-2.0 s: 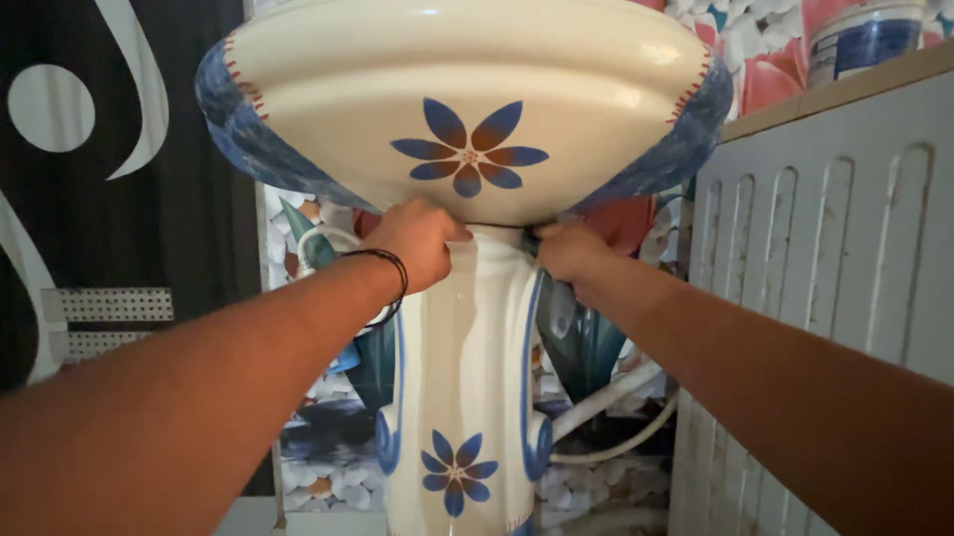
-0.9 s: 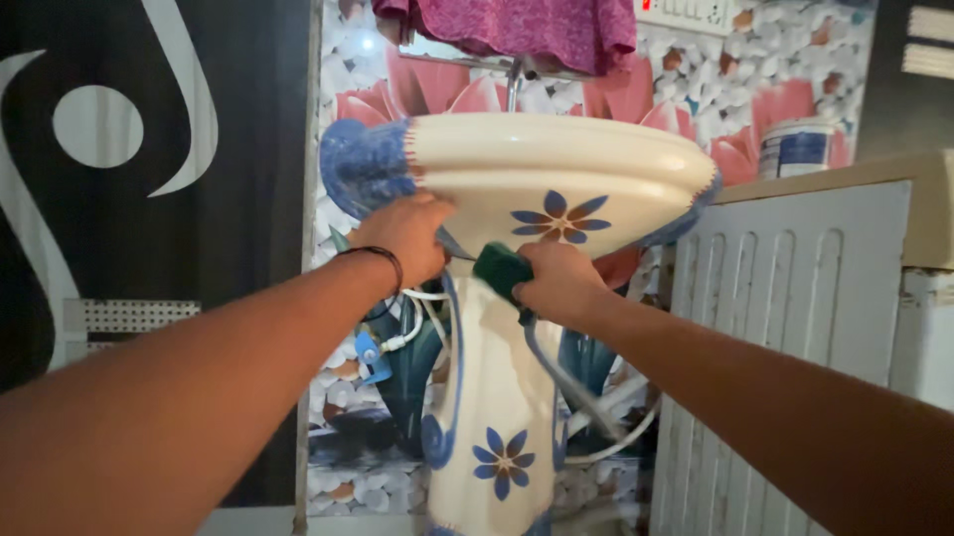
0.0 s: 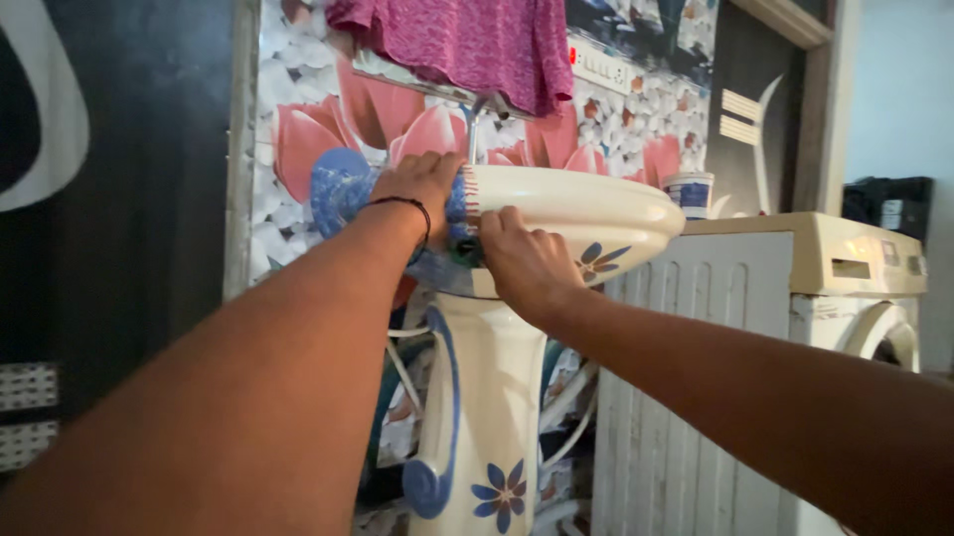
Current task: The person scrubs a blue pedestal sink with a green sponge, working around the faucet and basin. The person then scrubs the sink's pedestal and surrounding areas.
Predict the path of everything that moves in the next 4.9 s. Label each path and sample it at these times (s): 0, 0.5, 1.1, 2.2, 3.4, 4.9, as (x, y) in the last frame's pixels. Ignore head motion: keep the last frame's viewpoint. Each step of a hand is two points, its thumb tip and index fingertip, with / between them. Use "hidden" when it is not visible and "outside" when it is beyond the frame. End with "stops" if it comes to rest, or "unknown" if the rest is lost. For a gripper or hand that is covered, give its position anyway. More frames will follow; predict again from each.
green scrub sponge with grey handle: (470, 252) (502, 238) (586, 185) (520, 170) (558, 170) (628, 193)
left hand: (443, 238)/(461, 155) (457, 252)/(457, 157) (457, 256)/(457, 163) (456, 262)/(449, 178) (537, 191)/(528, 180) (536, 212)/(535, 235)
right hand: (496, 256)/(496, 230) (526, 249)/(527, 217) (581, 185)/(583, 178) (516, 181)/(527, 163) (557, 180)/(566, 159) (630, 190)/(623, 199)

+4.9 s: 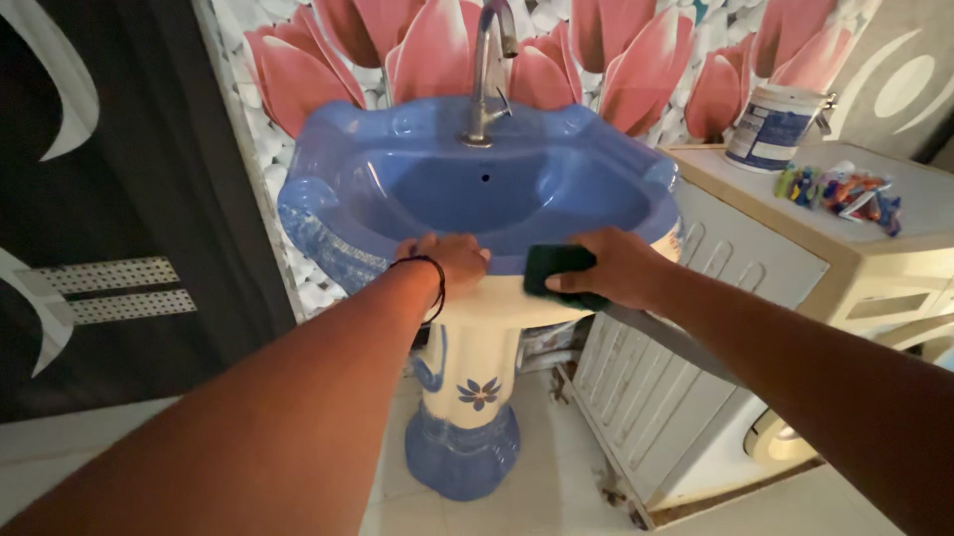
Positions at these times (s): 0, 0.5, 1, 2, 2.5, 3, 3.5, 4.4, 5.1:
green scrub sponge with grey handle: (560, 277) (527, 280) (604, 270) (656, 257) (677, 243) (677, 247) (670, 244) (651, 224) (642, 235)
left hand: (473, 264)/(479, 269) (482, 267)/(485, 271) (478, 266)/(487, 272) (597, 250)/(573, 275) (611, 240)/(592, 265) (612, 242)/(585, 263) (606, 237)/(584, 265) (604, 239)/(586, 273) (605, 247)/(594, 275)
right hand: (552, 291)/(563, 268) (522, 292)/(540, 263) (595, 285)/(617, 264) (647, 271)/(665, 253) (667, 251)/(694, 242) (667, 256)/(689, 250) (661, 254)/(682, 252) (639, 230)/(665, 230) (634, 246)/(654, 240)

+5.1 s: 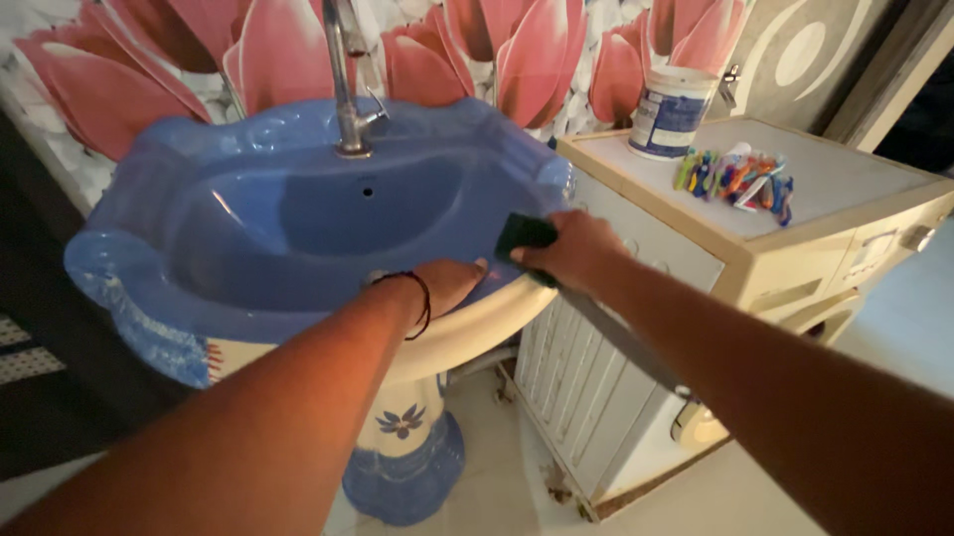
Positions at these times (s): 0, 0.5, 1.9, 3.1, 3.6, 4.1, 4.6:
green scrub sponge with grey handle: (526, 246) (544, 217) (549, 181) (552, 186) (549, 206) (512, 246) (415, 294)
left hand: (487, 263)/(485, 291) (534, 272)/(500, 260) (570, 246)/(530, 221) (571, 247)/(532, 222) (556, 270)/(507, 257) (475, 322)/(445, 292) (389, 357)/(377, 306)
right hand: (516, 260)/(542, 249) (534, 229)/(561, 222) (541, 194)/(566, 181) (544, 201)/(565, 191) (540, 222)/(569, 211) (496, 262)/(530, 252) (402, 307)/(439, 289)

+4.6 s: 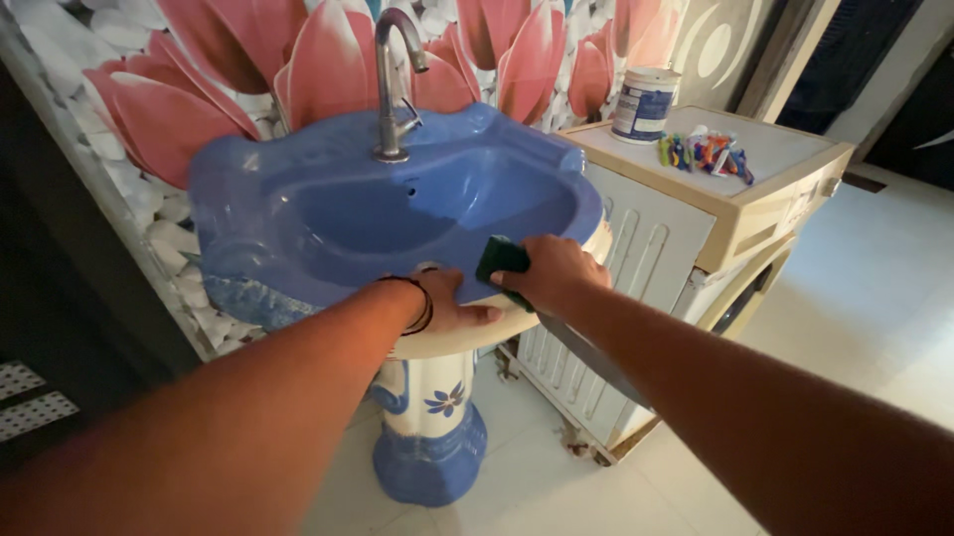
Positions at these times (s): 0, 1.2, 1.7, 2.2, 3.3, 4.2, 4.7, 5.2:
green scrub sponge with grey handle: (504, 268) (501, 255) (354, 272) (399, 275) (272, 266) (270, 237) (290, 215) (236, 200)
left hand: (503, 318)/(460, 286) (466, 333)/(446, 287) (329, 338)/(334, 277) (314, 335)/(325, 276) (242, 264)/(265, 225) (230, 261)/(247, 225) (228, 225)/(221, 202) (222, 215)/(219, 202)
right hand: (499, 279)/(520, 262) (488, 272)/(516, 256) (341, 295)/(374, 279) (378, 289)/(415, 270) (252, 281)/(304, 257) (253, 264)/(297, 241) (271, 226)/(316, 211) (228, 206)/(243, 195)

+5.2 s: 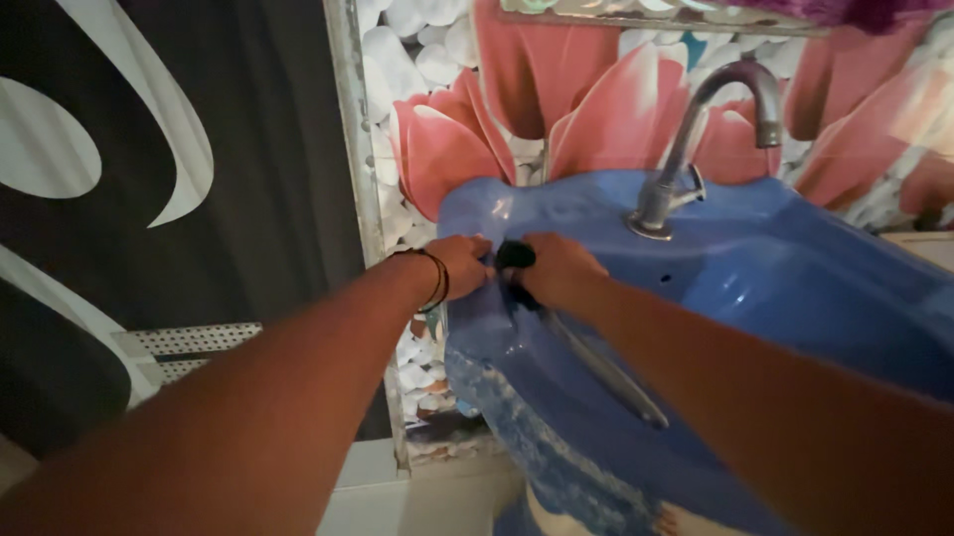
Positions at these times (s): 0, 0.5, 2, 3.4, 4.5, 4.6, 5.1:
green scrub sponge with grey handle: (516, 268) (516, 253) (510, 225) (555, 207) (526, 221) (534, 214) (518, 222)
left hand: (495, 277)/(490, 258) (496, 256)/(490, 238) (491, 248)/(497, 215) (523, 236)/(529, 223) (516, 222)/(534, 198) stops
right hand: (509, 275)/(520, 262) (515, 257)/(527, 270) (518, 240)/(524, 223) (573, 220)/(561, 197) (521, 236)/(528, 229) (533, 231)/(547, 227) (512, 239)/(530, 235)

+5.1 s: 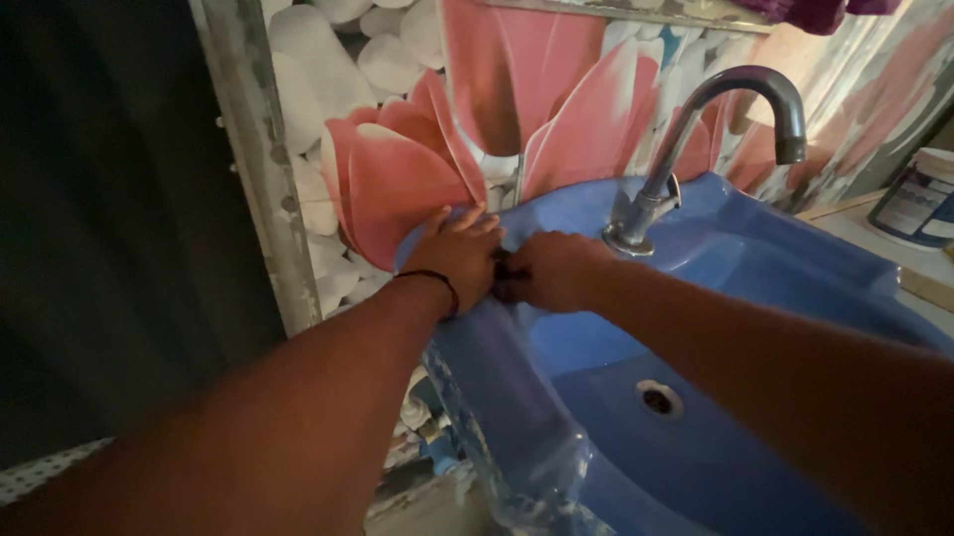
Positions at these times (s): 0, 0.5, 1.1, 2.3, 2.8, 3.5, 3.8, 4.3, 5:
green scrub sponge with grey handle: (502, 271) (505, 263) (503, 277) (503, 258) (529, 254) (499, 271) (545, 250) (510, 269) (564, 248)
left hand: (493, 262)/(500, 234) (487, 257)/(500, 234) (488, 262)/(496, 271) (486, 258)/(500, 241) (487, 259)/(500, 242) (483, 264)/(495, 252) (486, 266)/(495, 253) (495, 271)/(502, 246) (524, 270)/(560, 225)
right hand: (503, 296)/(516, 283) (509, 283)/(523, 277) (507, 308)/(514, 293) (499, 281)/(508, 269) (539, 278)/(548, 269) (507, 294)/(512, 283) (552, 270)/(567, 268) (517, 293)/(528, 283) (575, 276)/(576, 264)

